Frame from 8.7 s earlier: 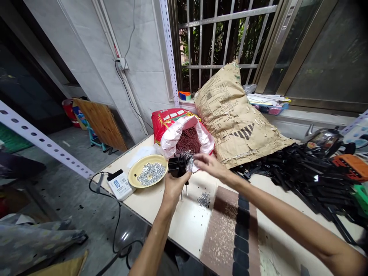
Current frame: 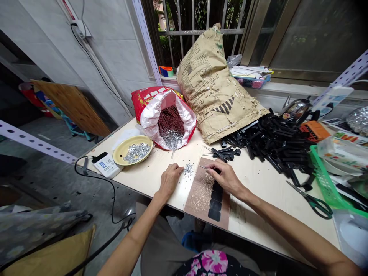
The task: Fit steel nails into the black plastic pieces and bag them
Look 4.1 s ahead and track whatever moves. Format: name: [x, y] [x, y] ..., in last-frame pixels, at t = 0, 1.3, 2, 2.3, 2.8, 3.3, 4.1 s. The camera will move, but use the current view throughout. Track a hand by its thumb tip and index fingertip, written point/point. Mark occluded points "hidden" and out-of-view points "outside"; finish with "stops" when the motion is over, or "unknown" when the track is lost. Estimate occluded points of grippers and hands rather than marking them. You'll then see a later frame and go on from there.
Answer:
black plastic piece with nail: [221, 173] [242, 183] [243, 182] [256, 176] [257, 172] [250, 191] [277, 205]
left hand: [182, 171]/[184, 170] [204, 173]/[203, 171] [208, 174]/[208, 176] [210, 178]/[208, 167] [206, 186]/[207, 172] stops
right hand: [208, 169]/[205, 169] [214, 175]/[214, 178] [217, 179]/[212, 177] [231, 170]/[228, 170] [230, 182]/[225, 183] [226, 197]/[226, 202] [253, 194]/[252, 196]

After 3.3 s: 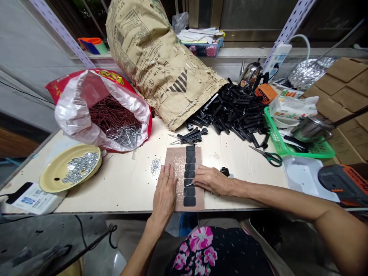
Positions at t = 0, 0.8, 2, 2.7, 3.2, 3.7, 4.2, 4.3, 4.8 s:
black plastic piece with nail: [212, 176] [239, 179] hidden [248, 179] stops
black plastic piece with nail: hidden hidden [185, 145] [183, 163] [185, 168] [181, 174] [187, 172] [188, 171] [190, 172]
left hand: [177, 180]/[175, 165] [175, 181]/[174, 166] [149, 173]/[152, 173] [148, 177]/[152, 175] [150, 179]/[152, 178] [149, 176]/[150, 177] [156, 174]/[158, 172] [157, 174]/[159, 172] [161, 171]/[161, 170]
right hand: [196, 185]/[198, 189] [221, 172]/[221, 174] [175, 144]/[168, 139] [176, 163]/[166, 160] [177, 169]/[168, 166] [171, 175]/[163, 173] [169, 173]/[166, 172] [170, 172]/[167, 171] [172, 172]/[172, 173]

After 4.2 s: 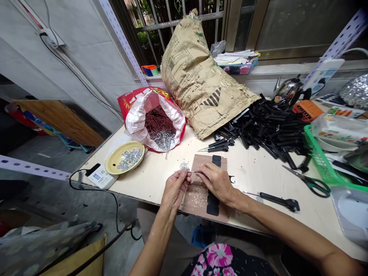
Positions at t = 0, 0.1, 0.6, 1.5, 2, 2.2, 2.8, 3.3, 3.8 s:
black plastic piece with nail: [215, 176] [216, 176] [218, 178] [220, 182] [229, 178] [242, 164] [237, 185] [239, 181] [273, 187]
left hand: [189, 172]/[189, 172] [190, 172]/[190, 172] [193, 171]/[192, 170] [196, 174]/[196, 173] [203, 176]/[201, 173] [203, 177]/[200, 169] [198, 176]/[198, 171] stops
right hand: [199, 174]/[196, 173] [200, 174]/[197, 172] [201, 173]/[200, 175] [205, 177]/[202, 176] [212, 174]/[209, 173] [223, 162]/[221, 162] [219, 178]/[223, 182] [220, 178]/[220, 182] [248, 184]/[248, 187]

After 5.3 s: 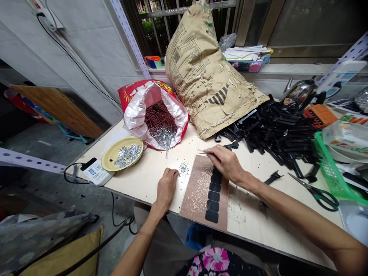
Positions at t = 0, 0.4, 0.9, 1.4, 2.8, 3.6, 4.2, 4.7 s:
black plastic piece with nail: [221, 159] [218, 177] [222, 177] [229, 181] [241, 187] [242, 190] [275, 202] [275, 187]
left hand: [179, 173]/[181, 173] [191, 172]/[191, 172] [194, 173]/[193, 173] [195, 174]/[194, 173] [199, 180]/[200, 175] [199, 179]/[199, 173] [198, 180]/[198, 174] [180, 176]/[181, 171]
right hand: [210, 156]/[204, 152] [201, 175]/[197, 173] [205, 175]/[202, 173] [206, 177]/[205, 178] [224, 182]/[222, 184] [224, 189]/[222, 192] [252, 196]/[249, 197] unknown

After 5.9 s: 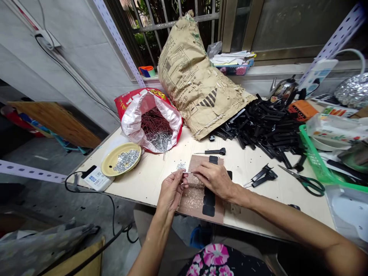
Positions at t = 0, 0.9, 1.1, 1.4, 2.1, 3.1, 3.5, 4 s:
black plastic piece with nail: [215, 175] [222, 179] [222, 179] [221, 181] [235, 178] [251, 185] [265, 192] [265, 192]
left hand: [184, 172]/[185, 171] [190, 175]/[191, 176] [192, 175]/[192, 177] [194, 177]/[195, 178] [194, 180]/[193, 172] [193, 180]/[192, 173] [181, 176]/[181, 171] [177, 174]/[179, 171]
right hand: [197, 175]/[193, 173] [201, 177]/[203, 179] [201, 177]/[202, 178] [203, 180]/[202, 179] [218, 182]/[217, 187] [234, 184]/[234, 186] [213, 154]/[212, 155] [207, 149]/[206, 150]

